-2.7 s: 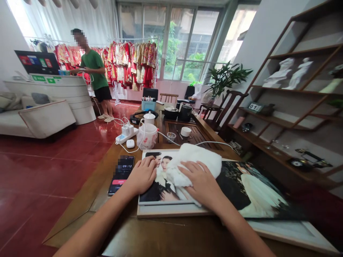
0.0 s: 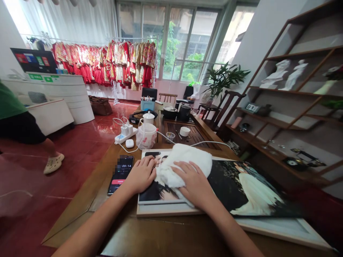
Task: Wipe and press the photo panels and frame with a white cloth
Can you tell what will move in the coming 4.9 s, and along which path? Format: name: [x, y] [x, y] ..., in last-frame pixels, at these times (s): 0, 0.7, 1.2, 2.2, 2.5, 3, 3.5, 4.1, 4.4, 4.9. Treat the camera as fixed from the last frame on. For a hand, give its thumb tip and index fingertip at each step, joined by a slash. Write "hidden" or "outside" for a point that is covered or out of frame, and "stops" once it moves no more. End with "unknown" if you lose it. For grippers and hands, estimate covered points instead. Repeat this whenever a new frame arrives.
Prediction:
white cloth: [184, 169] [182, 174] [179, 173] [178, 178] [193, 165] [227, 180] [250, 182] [251, 185] stops
left hand: [156, 169]/[158, 165] [156, 169]/[158, 164] [156, 169]/[158, 164] [156, 169]/[158, 164] [156, 169]/[158, 164] [155, 169]/[157, 165] [156, 169]/[158, 165] [154, 165]/[159, 164] [146, 160]/[147, 153] [145, 160]/[147, 165]
right hand: [179, 183]/[170, 169] [178, 188]/[167, 174] [176, 195]/[163, 178] [176, 200]/[162, 183] [184, 178]/[176, 167] [221, 176]/[209, 161] [228, 183]/[223, 166] [192, 196]/[191, 173] [186, 200]/[186, 174] [183, 203]/[183, 175]

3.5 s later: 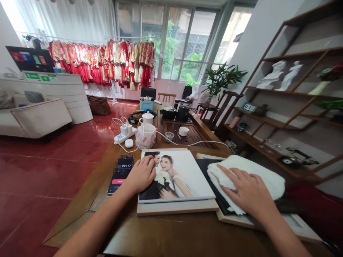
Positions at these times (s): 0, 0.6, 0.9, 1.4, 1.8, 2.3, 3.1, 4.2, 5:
left hand: [155, 168]/[158, 164] [154, 165]/[158, 163] [145, 160]/[146, 152] [145, 160]/[146, 165] [146, 159]/[149, 158] [147, 160]/[149, 156] [165, 155]/[161, 156] [167, 149]/[160, 149] [164, 147]/[156, 152]
right hand: [225, 181]/[221, 164] [191, 194]/[190, 172] [184, 198]/[185, 172] [182, 201]/[182, 173] [181, 200]/[181, 174] [180, 201]/[181, 174] [179, 202]/[182, 174] [180, 202]/[182, 174] [184, 202]/[181, 173]

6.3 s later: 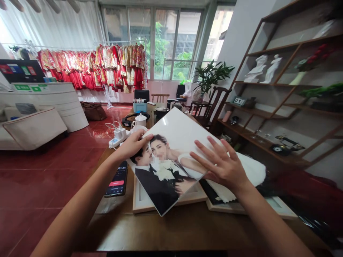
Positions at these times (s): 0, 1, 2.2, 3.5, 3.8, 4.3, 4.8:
wedding couple photo panel with white back and gold stand: [173, 157] [168, 165] [170, 141] [165, 169] stops
left hand: [154, 135]/[148, 141] [153, 144]/[147, 152] [139, 139]/[149, 143] [143, 157]/[143, 150] [151, 161]/[151, 155] stops
right hand: [198, 170]/[193, 155] [187, 162]/[180, 157] [190, 164]/[181, 149] [163, 184]/[155, 175] stops

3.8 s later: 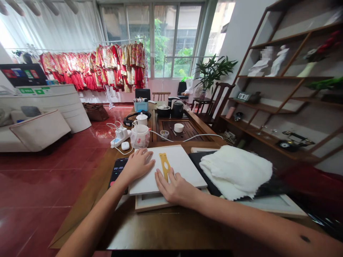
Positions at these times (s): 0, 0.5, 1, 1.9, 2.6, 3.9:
wedding couple photo panel with white back and gold stand: [165, 168] [165, 169] [165, 169] [166, 169] [167, 173] [167, 177]
left hand: [153, 160]/[153, 154] [154, 161]/[154, 156] [154, 162]/[154, 156] [155, 162]/[155, 156] [156, 165]/[156, 159] [156, 169]/[157, 161]
right hand: [165, 184]/[156, 176] [165, 182]/[156, 175] [166, 182]/[157, 176] [172, 180]/[160, 176] [176, 189]/[162, 182] [167, 208]/[158, 188]

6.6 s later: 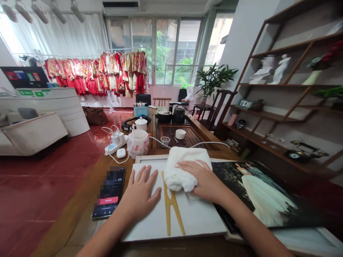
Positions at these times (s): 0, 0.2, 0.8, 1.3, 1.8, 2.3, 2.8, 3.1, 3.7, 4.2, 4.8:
white cloth: [186, 168] [187, 173] [187, 196] [185, 177] [186, 175] [179, 188] [179, 195] [181, 190] [185, 181] [179, 194] [179, 196]
right hand: [190, 187]/[176, 170] [191, 194]/[174, 175] [197, 226]/[177, 207] [192, 201]/[173, 179] [192, 197]/[175, 178] [191, 209]/[170, 189] [192, 223]/[168, 200] [191, 216]/[170, 193] [181, 215]/[170, 175] [184, 225]/[162, 191] [187, 222]/[163, 196]

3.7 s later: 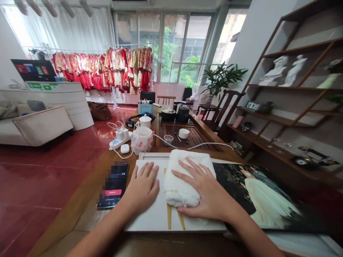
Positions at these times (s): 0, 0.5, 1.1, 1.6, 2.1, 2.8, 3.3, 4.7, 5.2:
white cloth: [188, 178] [181, 191] [182, 192] [194, 174] [190, 178] [189, 179] [179, 194] [192, 176] [185, 188]
right hand: [182, 210]/[173, 172] [185, 220]/[165, 187] [188, 218]/[166, 191] [195, 194]/[177, 174] [192, 198]/[174, 177] [191, 199]/[174, 177] [187, 218]/[165, 191] [192, 199]/[176, 175] [190, 209]/[171, 184]

